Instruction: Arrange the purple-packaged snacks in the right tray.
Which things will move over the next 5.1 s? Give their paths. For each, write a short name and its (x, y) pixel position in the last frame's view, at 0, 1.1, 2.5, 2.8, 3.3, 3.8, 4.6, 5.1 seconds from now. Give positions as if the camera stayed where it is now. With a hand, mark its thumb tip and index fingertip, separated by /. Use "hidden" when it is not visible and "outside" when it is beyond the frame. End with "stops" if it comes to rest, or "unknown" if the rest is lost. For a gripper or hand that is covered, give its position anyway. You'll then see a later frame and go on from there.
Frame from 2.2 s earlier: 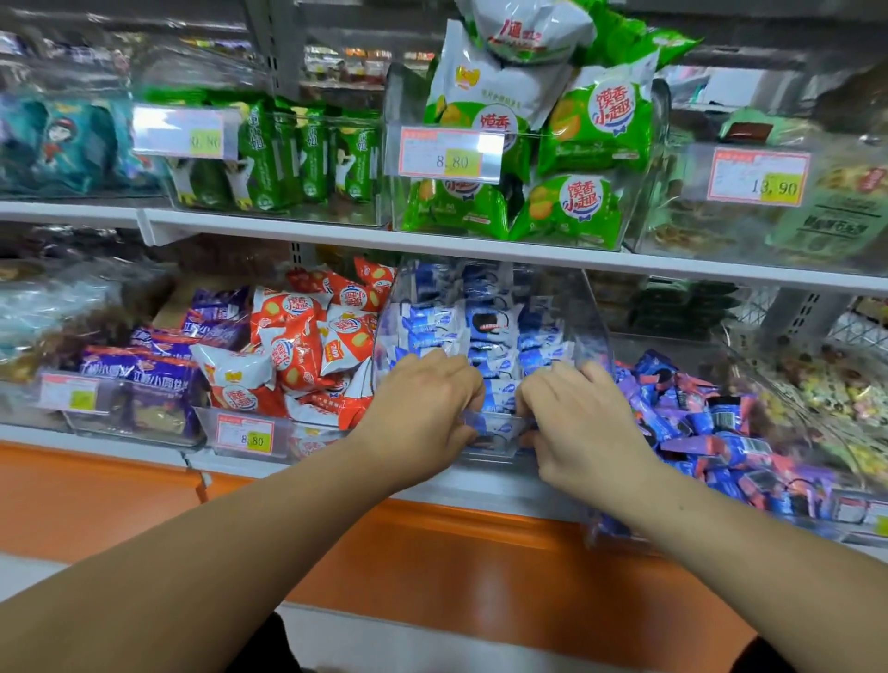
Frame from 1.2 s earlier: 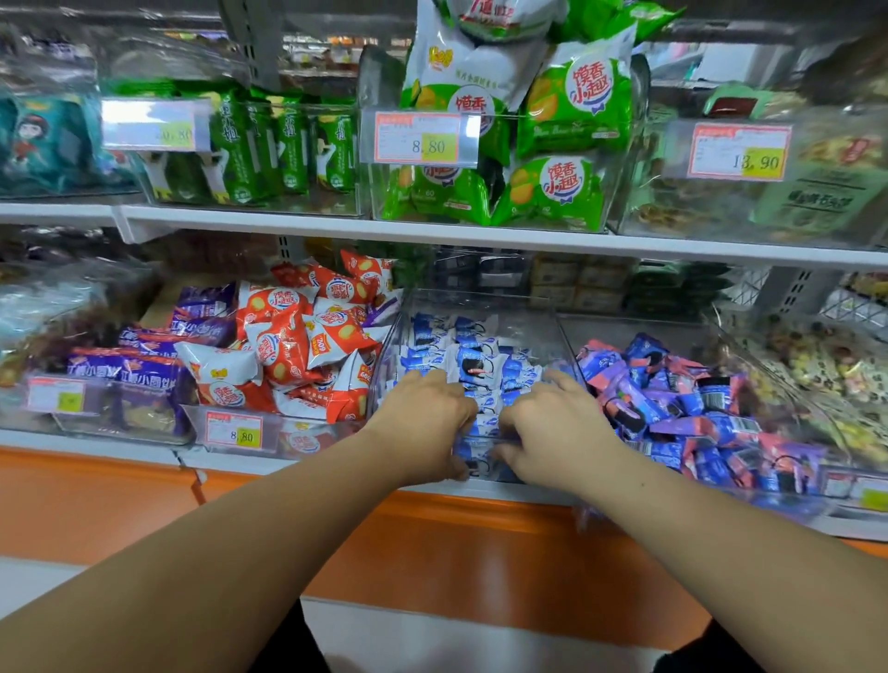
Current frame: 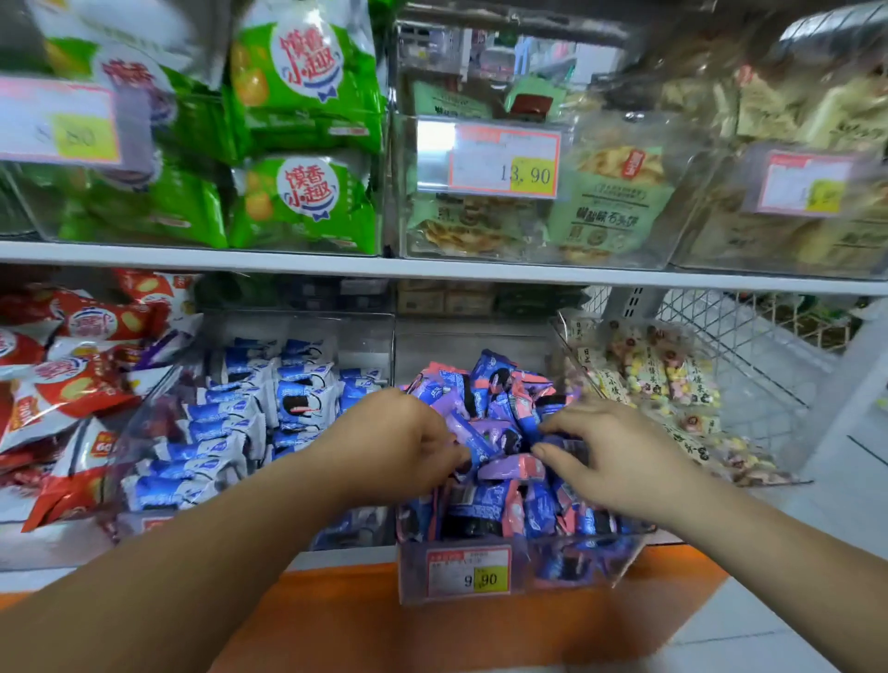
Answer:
small purple cookie packet: hidden hidden (536, 393) (546, 392) (500, 361) (488, 380) hidden hidden
blue-and-pink cookie packet: hidden hidden hidden hidden hidden (562, 404) (525, 452) (525, 452)
left hand: (463, 447)/(405, 452) (550, 557)/(516, 546) (547, 411)/(537, 388) (561, 410)/(544, 389) (496, 361)/(512, 341) (504, 401)/(488, 394) (509, 388)/(514, 397) (519, 416)/(528, 418)
right hand: (534, 446)/(538, 432) (567, 548)/(581, 542) (565, 372)/(561, 366) (550, 368)/(545, 356) (554, 443)/(556, 412) (552, 386)/(551, 379) (570, 377)/(565, 381) (556, 381)/(559, 376)

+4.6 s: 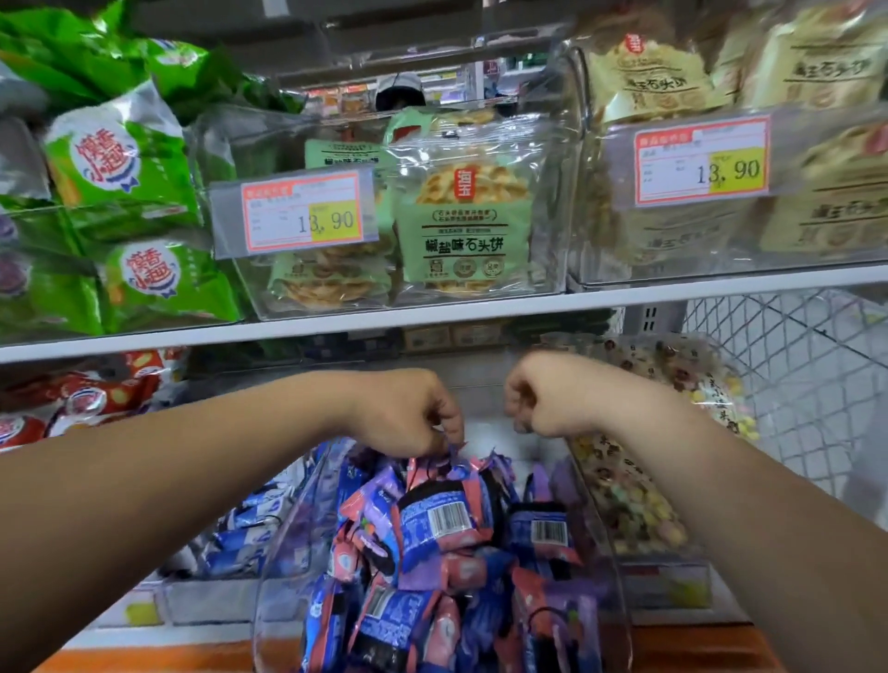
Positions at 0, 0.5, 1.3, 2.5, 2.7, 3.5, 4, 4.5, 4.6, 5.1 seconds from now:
blue-and-pink cookie packet: hidden hidden (480, 424) (494, 386) (509, 400) (518, 444) (517, 459) stops
left hand: (445, 438)/(455, 446) (488, 463)/(502, 465) (474, 421)/(466, 410) (489, 405)/(488, 392) (477, 420)/(452, 418) (504, 438)/(504, 433) (498, 454)/(498, 450) (479, 475)/(498, 471) (468, 476)/(491, 473) (486, 453)/(470, 477)
right hand: (522, 419)/(516, 424) (522, 421)/(518, 417) (504, 450)/(480, 403) (498, 400)/(503, 371) (520, 401)/(494, 389) (515, 400)/(535, 398) (519, 403)/(535, 405) (516, 416)/(511, 412) (519, 426)/(507, 423) (481, 465)/(496, 454)

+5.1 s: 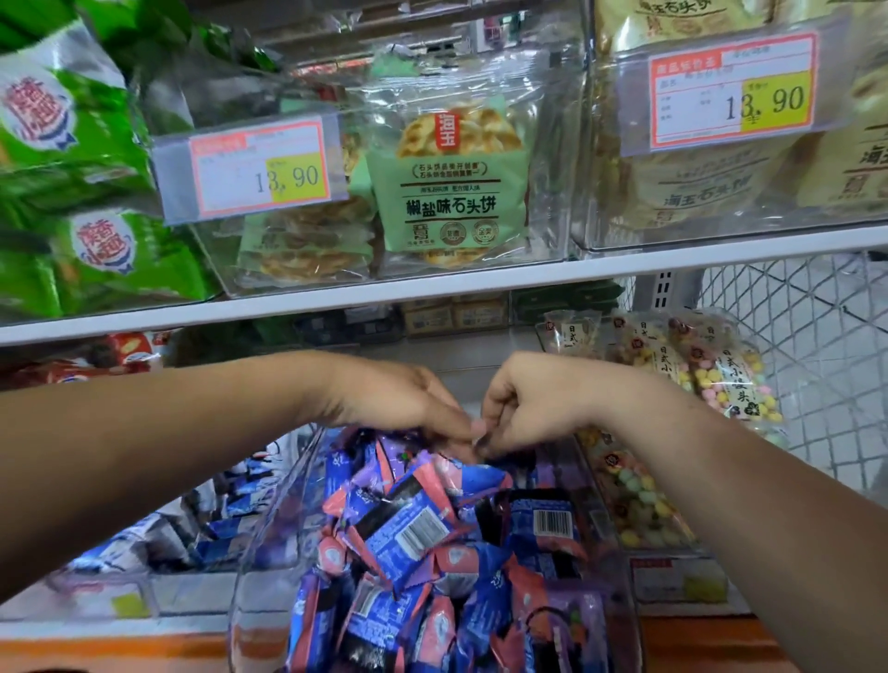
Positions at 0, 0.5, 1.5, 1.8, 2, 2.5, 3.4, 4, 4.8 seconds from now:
blue-and-pink cookie packet: (523, 447) (523, 447) (523, 447) (523, 447) (523, 447) (512, 445) (495, 441) (507, 444) hidden
blue-and-pink cookie packet: hidden hidden (503, 438) (510, 378) (536, 363) (528, 374) (512, 398) (519, 369) (520, 360)
left hand: (483, 439)/(467, 465) (482, 498)/(496, 471) (511, 438)/(506, 413) (531, 388)/(507, 354) (507, 438)/(500, 416) (486, 459)/(516, 479) (471, 444)/(489, 408) (499, 436)/(489, 433) (551, 467)/(527, 470)
right hand: (479, 452)/(496, 440) (522, 392)/(524, 396) (497, 384)/(501, 360) (497, 346)/(508, 362) (524, 347)/(531, 356) (514, 351)/(515, 362) (500, 378)/(502, 370) (502, 357)/(505, 348) (521, 362)/(507, 342)

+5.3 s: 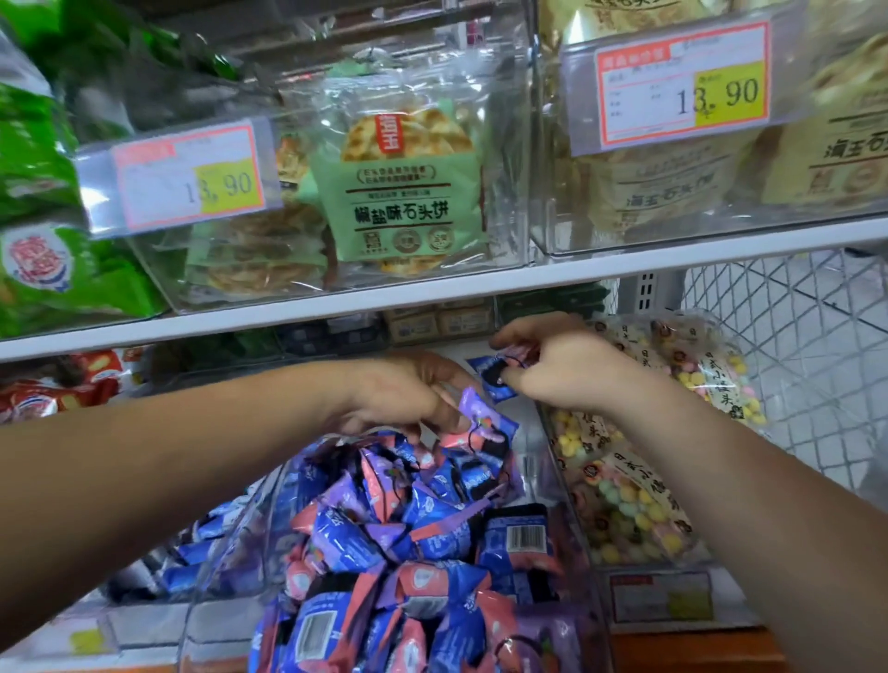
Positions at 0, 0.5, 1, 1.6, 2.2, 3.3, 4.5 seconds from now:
blue-and-pink cookie packet: (499, 370) (484, 397) (486, 389) (474, 370) (455, 407) (525, 473) (509, 472)
purple-and-blue cookie packet: (483, 415) (441, 419) (441, 423) (459, 411) (466, 447) hidden hidden
left hand: (462, 429)/(480, 410) (428, 438)/(449, 397) (424, 433)/(433, 398) (425, 442)/(446, 401) (461, 438)/(457, 371) (502, 502)/(501, 461) (484, 430)/(468, 450)
right hand: (506, 372)/(488, 345) (501, 385)/(486, 383) (489, 379)/(477, 366) (467, 375)/(462, 367) (459, 440)/(471, 388) (521, 376)/(492, 372) (509, 379)/(494, 380)

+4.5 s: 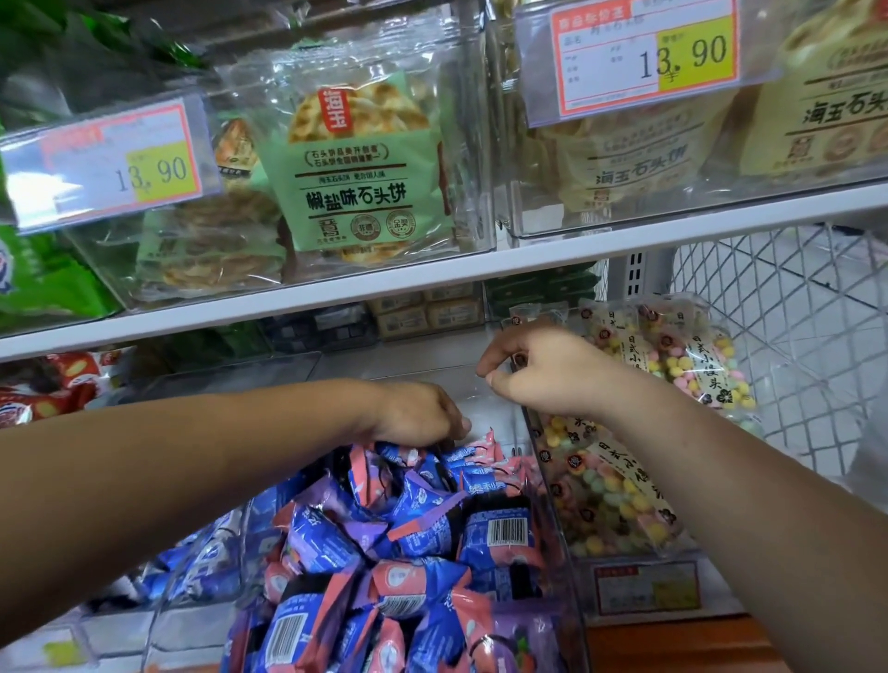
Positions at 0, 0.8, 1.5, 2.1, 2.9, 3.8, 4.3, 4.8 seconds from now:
blue-and-pink cookie packet with barcode: (499, 533) (499, 533) (499, 533) (417, 431) hidden (406, 430) stops
blue-and-pink cookie packet: hidden hidden hidden hidden hidden hidden (443, 542) (456, 422)
left hand: (471, 422)/(455, 443) (474, 467)/(483, 462) (478, 457)/(479, 448) (416, 470)/(405, 432) (465, 495)/(482, 488) (478, 550)/(510, 535) (445, 514)/(460, 511) (439, 383)/(439, 386)
right hand: (492, 371)/(477, 372) (484, 394)/(468, 387) (484, 389)/(471, 386) (468, 433)/(470, 426) (468, 434)/(462, 427) (487, 415)/(469, 422) (484, 436)/(470, 428) (491, 402)/(476, 386)

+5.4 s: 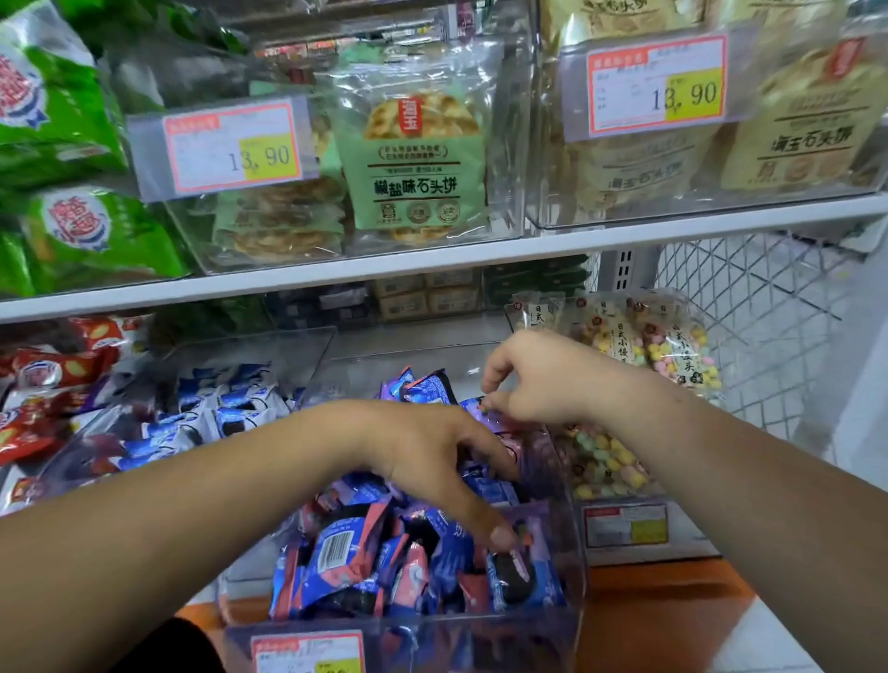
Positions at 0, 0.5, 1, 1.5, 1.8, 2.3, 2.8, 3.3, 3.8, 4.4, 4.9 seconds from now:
purple cookie packet with berry print: (519, 562) (517, 566) (412, 343) hidden hidden hidden hidden hidden hidden hidden hidden
pink-and-blue cookie packet: hidden hidden (523, 519) (523, 519) (523, 519) (523, 525) (509, 356) (497, 373) (512, 364) (511, 368) (512, 372)
blue-and-pink cookie packet: hidden hidden hidden hidden hidden hidden hidden (445, 418) (449, 367) (447, 392) (447, 392)
left hand: (506, 537)/(519, 472) (523, 586)/(539, 516) (421, 354)/(399, 313) (402, 377)/(413, 326) (501, 497)/(486, 480) (506, 513)/(510, 493) (475, 426)/(464, 404) (432, 445)/(414, 421) (451, 388)/(452, 348) (480, 483)/(507, 492) (465, 494)/(503, 500)
right hand: (482, 396)/(486, 396) (533, 395)/(509, 393) (489, 401)/(477, 390) (474, 399)/(467, 387) (510, 383)/(492, 381) (522, 386)/(497, 383) (491, 362)/(521, 369) (480, 377)/(511, 384) (495, 364)/(514, 351) (492, 375)/(510, 365) (494, 380)/(513, 371)

